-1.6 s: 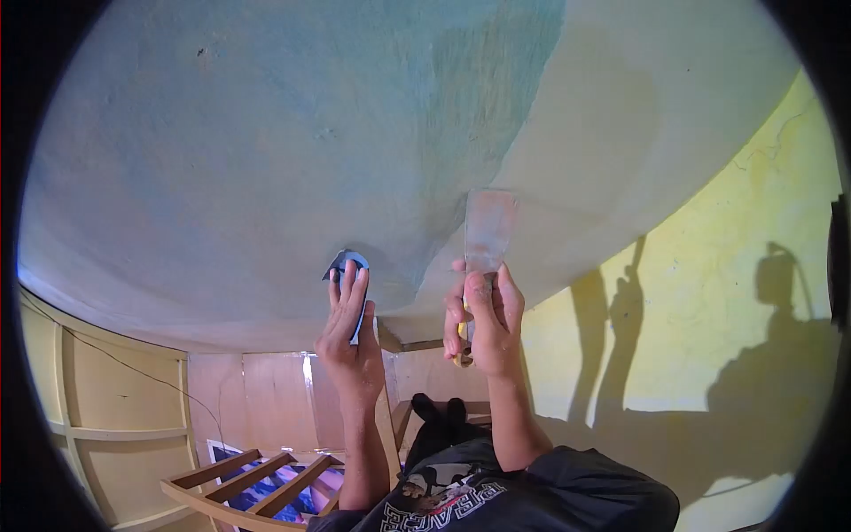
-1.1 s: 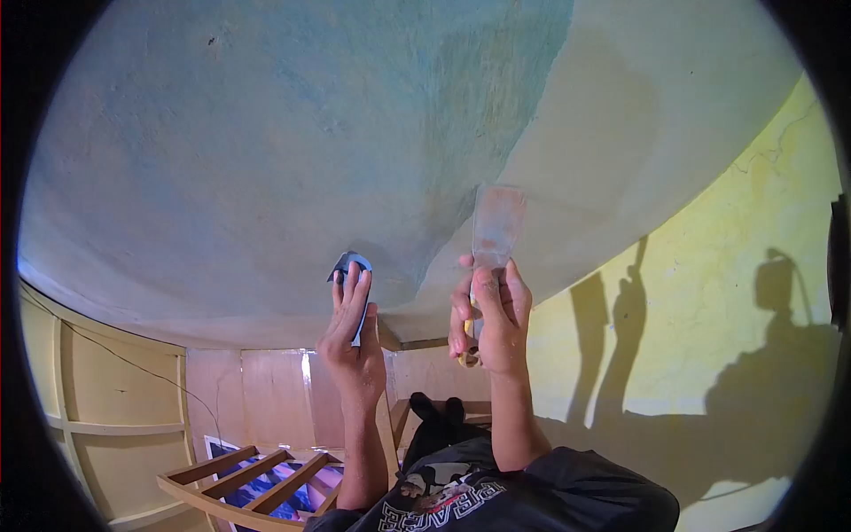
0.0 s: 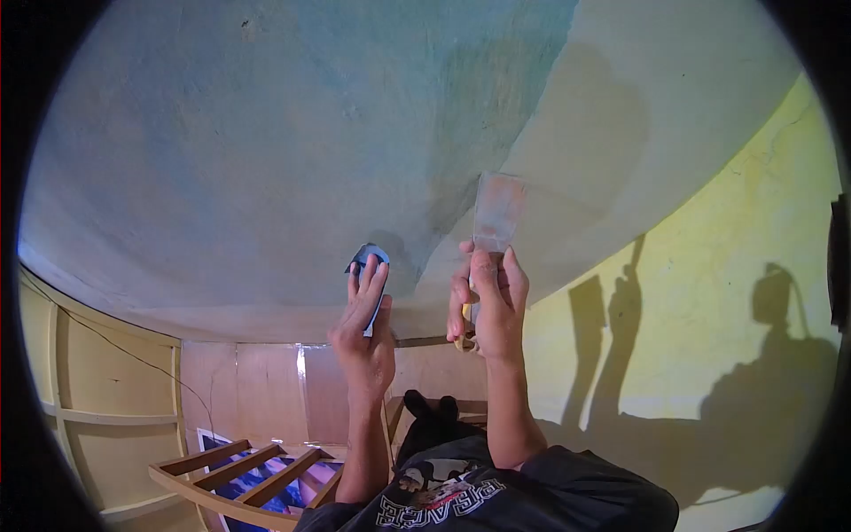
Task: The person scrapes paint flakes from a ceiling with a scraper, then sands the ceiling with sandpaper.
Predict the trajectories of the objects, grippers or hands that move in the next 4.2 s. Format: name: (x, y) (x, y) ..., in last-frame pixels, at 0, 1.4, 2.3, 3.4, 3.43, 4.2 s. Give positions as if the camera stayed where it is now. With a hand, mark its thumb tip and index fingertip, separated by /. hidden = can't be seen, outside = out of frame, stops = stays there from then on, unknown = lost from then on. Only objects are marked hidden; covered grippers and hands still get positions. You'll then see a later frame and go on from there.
folded dark gray and blue sandpaper: (371, 269) (373, 271) outside (343, 225) (323, 193) (490, 133)
metal scraper with yellow handle: (492, 242) (497, 246) (517, 300) (549, 320) (551, 321) (525, 332)
left hand: (382, 299)/(380, 264) (386, 300)/(383, 265) (425, 24)/outside (361, 262)/(369, 212) (348, 238)/(359, 173) (491, 170)/(561, 122)
right hand: (481, 254)/(462, 247) (486, 255)/(469, 253) (503, 321)/(484, 309) (534, 343)/(515, 323) (535, 344)/(515, 325) (521, 352)/(496, 333)

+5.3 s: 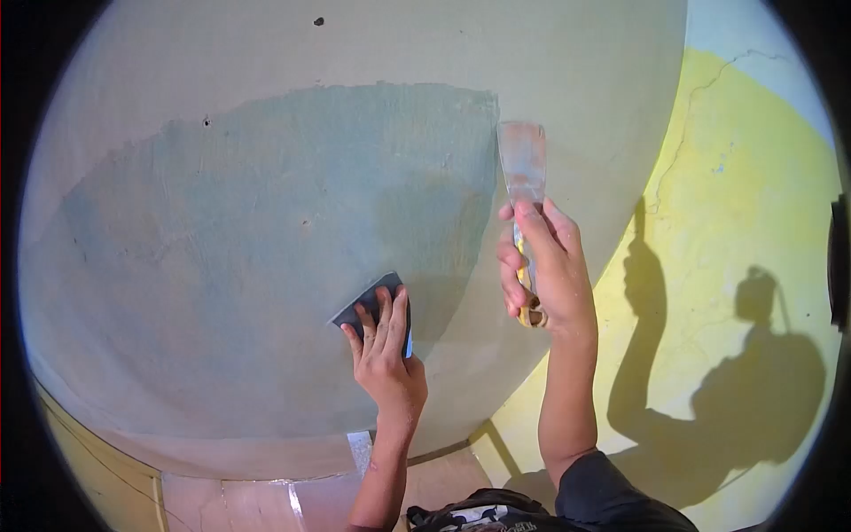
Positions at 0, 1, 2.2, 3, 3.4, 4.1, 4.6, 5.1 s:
folded dark gray and blue sandpaper: (378, 311) (373, 309) (411, 159) (441, 423) (451, 294) (448, 398) (419, 368) (411, 368)
metal scraper with yellow handle: (527, 196) (512, 177) (633, 290) (622, 311) (618, 313) (544, 345) (496, 383) (455, 404)
left hand: (389, 348)/(397, 291) (384, 343)/(391, 292) (411, 214)/(463, 143) (453, 437)/(456, 419) (459, 333)/(479, 290) (449, 423)/(449, 397) (424, 387)/(424, 359) (423, 380)/(409, 364)
right hand: (522, 200)/(504, 219) (510, 176)/(495, 199) (635, 294)/(616, 304) (619, 320)/(607, 326) (616, 323)/(606, 329) (543, 355)/(533, 361) (495, 387)/(486, 401) (451, 410)/(446, 418)

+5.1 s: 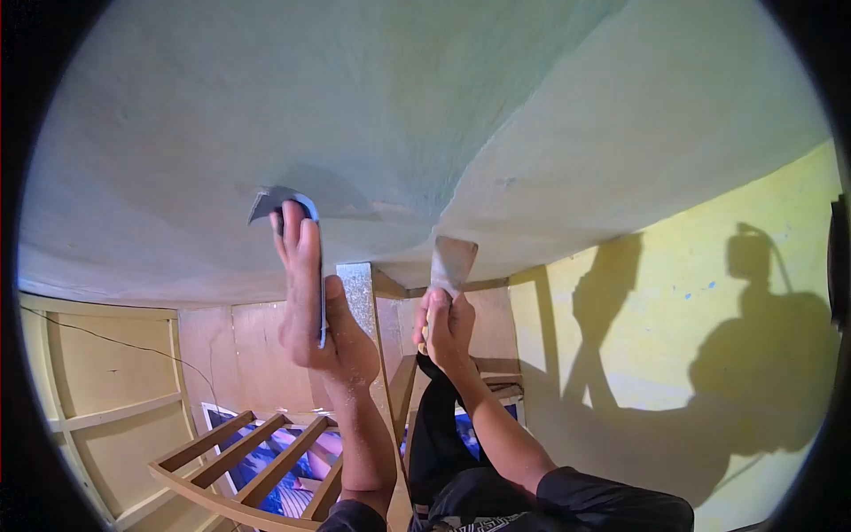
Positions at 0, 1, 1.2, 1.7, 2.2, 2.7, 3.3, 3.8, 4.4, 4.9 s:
folded dark gray and blue sandpaper: (300, 233) (309, 216) (309, 218) (312, 219) (311, 220) (331, 215) stops
metal scraper with yellow handle: (447, 282) (434, 270) (435, 271) (436, 270) (437, 272) (438, 268) (440, 270) (441, 263) stops
left hand: (325, 268)/(300, 220) (334, 253)/(294, 206) (336, 252)/(293, 206) (339, 247)/(298, 207) (338, 248)/(301, 203) (355, 249)/(348, 201) (360, 243)/(354, 196) stops
right hand: (436, 292)/(426, 303) (426, 279)/(416, 288) (428, 279)/(415, 288) (427, 277)/(416, 287) (427, 280)/(416, 289) (428, 276)/(416, 292) (432, 275)/(418, 288) (431, 271)/(418, 284) (435, 266)/(418, 283) (439, 269)/(424, 287)

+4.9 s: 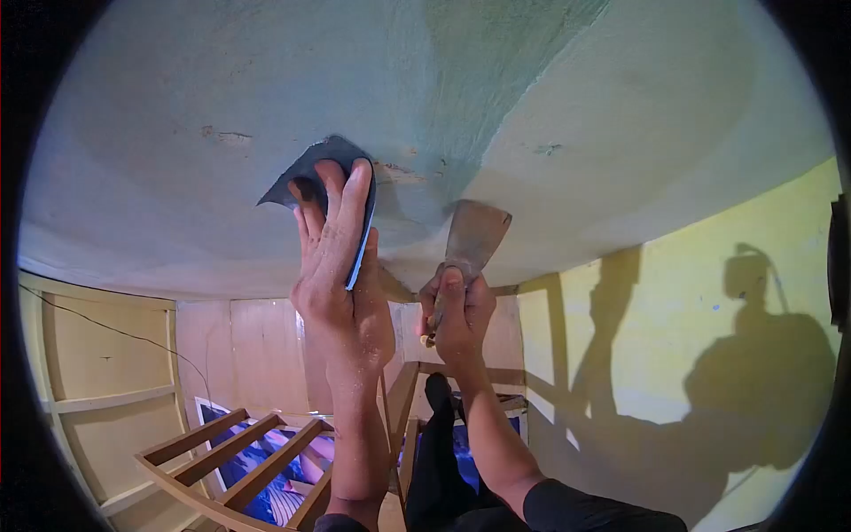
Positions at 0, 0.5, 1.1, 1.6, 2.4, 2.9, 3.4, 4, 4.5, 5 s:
folded dark gray and blue sandpaper: (328, 188) (326, 189) (447, 271) (403, 318) (348, 301) (360, 302) (362, 251) (369, 241) stops
metal scraper with yellow handle: (464, 261) (466, 260) (528, 329) (494, 322) (429, 279) (434, 279) (440, 276) stops
left hand: (361, 229)/(355, 168) (362, 225)/(348, 170) (452, 304)/(472, 252) (415, 350)/(409, 309) (360, 326)/(345, 290) (370, 325)/(355, 292) (378, 280)/(371, 239) (382, 269)/(380, 228) (387, 266)/(384, 226) (388, 263)/(383, 223)
right hand: (456, 268)/(435, 288) (452, 266)/(436, 279) (518, 333)/(507, 345) (483, 331)/(471, 334) (418, 287)/(407, 294) (427, 287)/(413, 297) (434, 278)/(421, 288) stops

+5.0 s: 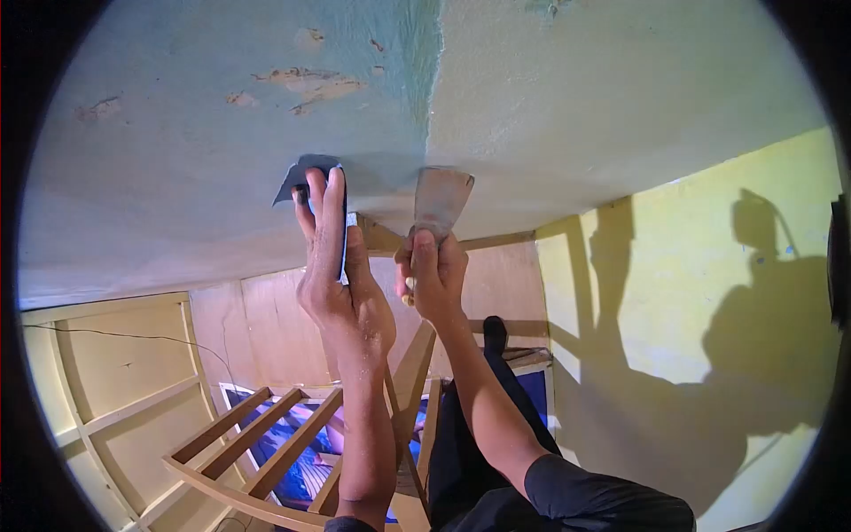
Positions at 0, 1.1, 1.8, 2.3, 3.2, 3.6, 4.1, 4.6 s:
metal scraper with yellow handle: (432, 225) (432, 219) (437, 224) (437, 220) (444, 212) (445, 210) stops

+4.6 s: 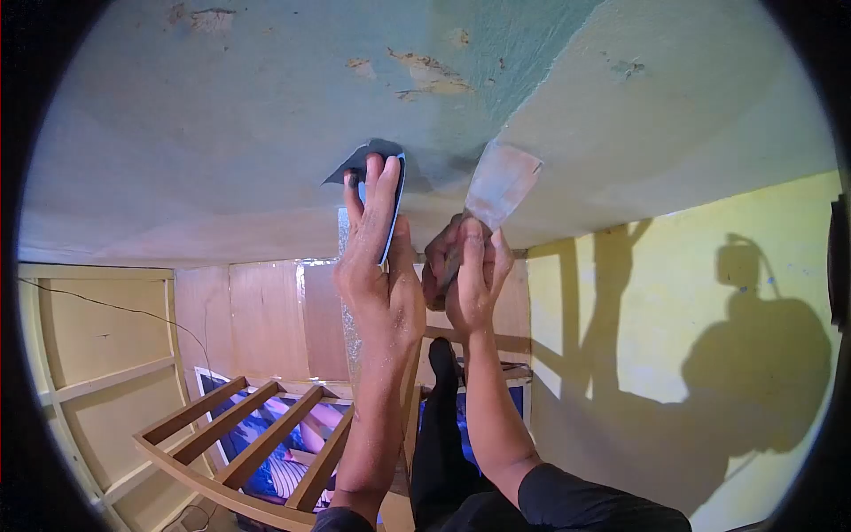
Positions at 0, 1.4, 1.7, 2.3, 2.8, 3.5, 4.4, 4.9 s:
metal scraper with yellow handle: (487, 210) (601, 263) (747, 414) hidden hidden hidden hidden hidden
right hand: (472, 218)/(451, 240) (591, 275)/(538, 298) (743, 429)/(683, 445) unknown

